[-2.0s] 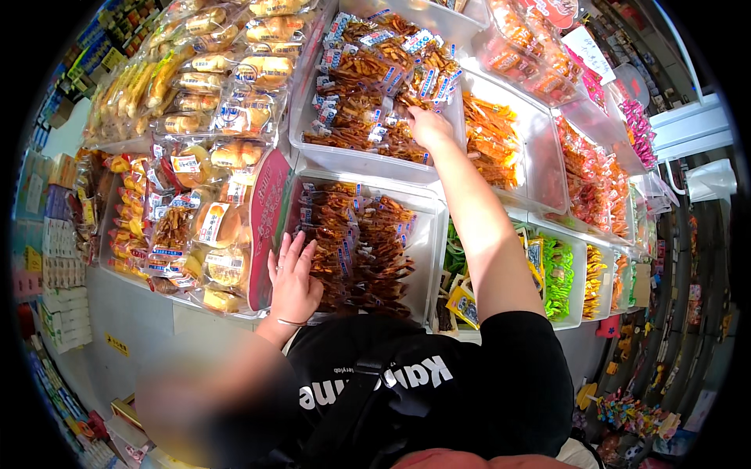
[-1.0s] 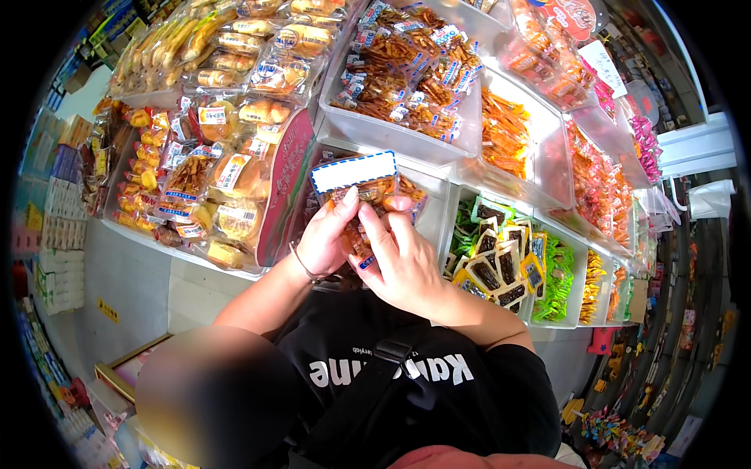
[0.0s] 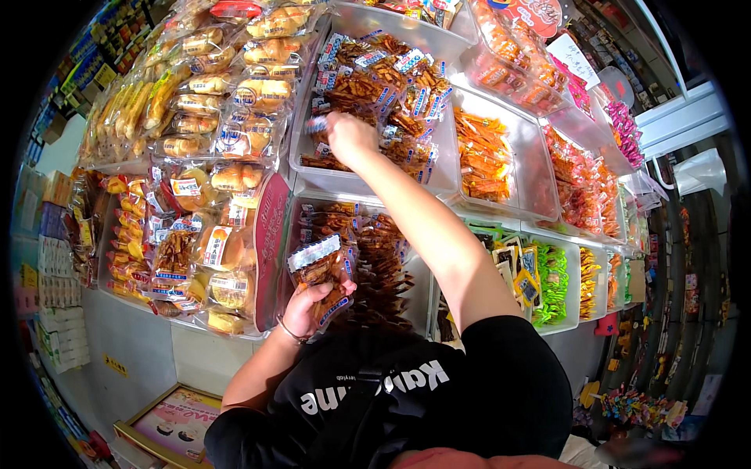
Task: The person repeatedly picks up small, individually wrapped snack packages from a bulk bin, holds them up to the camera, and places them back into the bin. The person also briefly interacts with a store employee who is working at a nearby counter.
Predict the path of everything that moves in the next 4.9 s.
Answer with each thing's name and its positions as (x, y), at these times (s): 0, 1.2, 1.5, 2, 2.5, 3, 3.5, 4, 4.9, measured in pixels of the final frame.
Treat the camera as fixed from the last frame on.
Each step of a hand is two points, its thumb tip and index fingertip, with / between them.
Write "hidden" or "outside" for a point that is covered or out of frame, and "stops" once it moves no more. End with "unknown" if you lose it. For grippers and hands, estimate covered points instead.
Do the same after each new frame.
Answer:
clear snack packet with blue-white header: (323, 277) (317, 265) (320, 252) (325, 234) (312, 227) (299, 223) (312, 254) (327, 264) hidden
clear snack packet with blue-white header: (329, 129) (396, 227) (344, 258) (331, 264) (322, 252) (312, 245) (325, 275) (337, 277) hidden
clear snack packet with blue-white header: hidden hidden hidden (418, 77) (410, 109) (355, 235) hidden hidden hidden
left hand: (327, 286)/(344, 262) (287, 279)/(317, 244) (350, 286)/(297, 241) (335, 272)/(323, 242) (323, 258)/(309, 233) (324, 254)/(302, 232) (328, 276)/(323, 249) (277, 287)/(266, 254) (335, 320)/(331, 291)
right hand: (336, 128)/(333, 127) (426, 214)/(421, 218) (373, 242)/(375, 241) (377, 87)/(399, 65) (421, 110)/(407, 101) (368, 252)/(369, 211) (351, 336)/(334, 264) (344, 302)/(356, 261) (350, 321)/(351, 304)

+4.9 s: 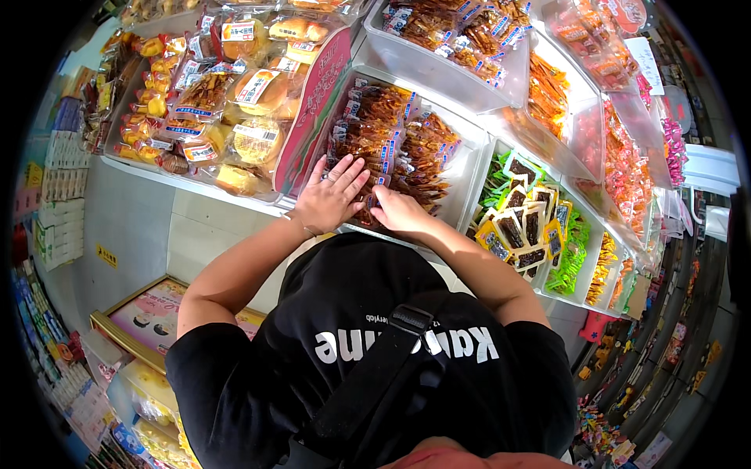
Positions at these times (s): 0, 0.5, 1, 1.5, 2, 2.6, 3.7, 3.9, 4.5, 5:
clear snack packet with blue-white header: hidden hidden hidden hidden hidden (469, 18) (421, 72) (422, 71) (533, 182) (501, 370)
clear snack packet with blue-white header: hidden hidden hidden hidden hidden (470, 27) (440, 126) (440, 127) (487, 235) (479, 321)
left hand: (358, 205)/(364, 172) (361, 183)/(362, 154) (347, 148)/(349, 128) (361, 186)/(360, 154) (401, 160)/(401, 124) (412, 123)/(414, 92) (425, 116)/(430, 87) (423, 115)/(428, 85) (498, 237)/(507, 210) (492, 321)/(505, 310)
right hand: (372, 213)/(378, 195) (373, 223)/(382, 205) (365, 215)/(368, 212) (376, 201)/(384, 197) (462, 39)/(474, 29) (481, 38)/(476, 35) (434, 170)/(470, 132) (441, 168)/(477, 132) (585, 200)/(576, 184) (508, 412)/(511, 406)

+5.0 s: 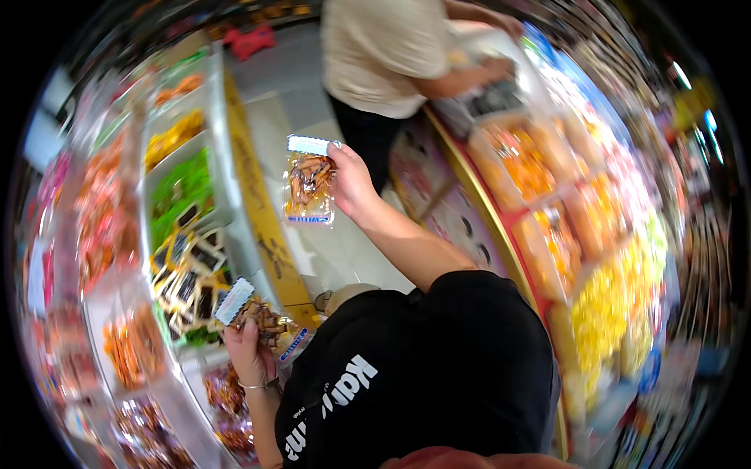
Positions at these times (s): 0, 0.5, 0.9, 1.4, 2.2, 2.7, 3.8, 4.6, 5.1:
clear snack packet with blue-white header: (309, 179) (521, 208) (505, 144) (505, 144) hidden hidden hidden hidden hidden
clear snack packet with blue-white header: (263, 321) (315, 301) (302, 307) (238, 321) (177, 395) (234, 455) (222, 458) outside (196, 445)
clear snack packet with blue-white header: hidden hidden hidden hidden hidden hidden (153, 431) (221, 452) (195, 438)
left hand: (250, 321)/(238, 299) (302, 300)/(295, 274) (290, 309)/(282, 285) (240, 331)/(228, 317) (180, 407)/(169, 406) (229, 454)/(221, 449) (218, 455)/(207, 451) outside/(213, 464) (206, 466)/(201, 453)
right hand: (333, 145)/(324, 148) (542, 214)/(541, 208) (485, 191)/(481, 193) (261, 320)/(258, 311) (191, 383)/(181, 378) (193, 458)/(185, 457) (158, 437)/(173, 434) (203, 434)/(200, 436) (203, 442)/(189, 437)

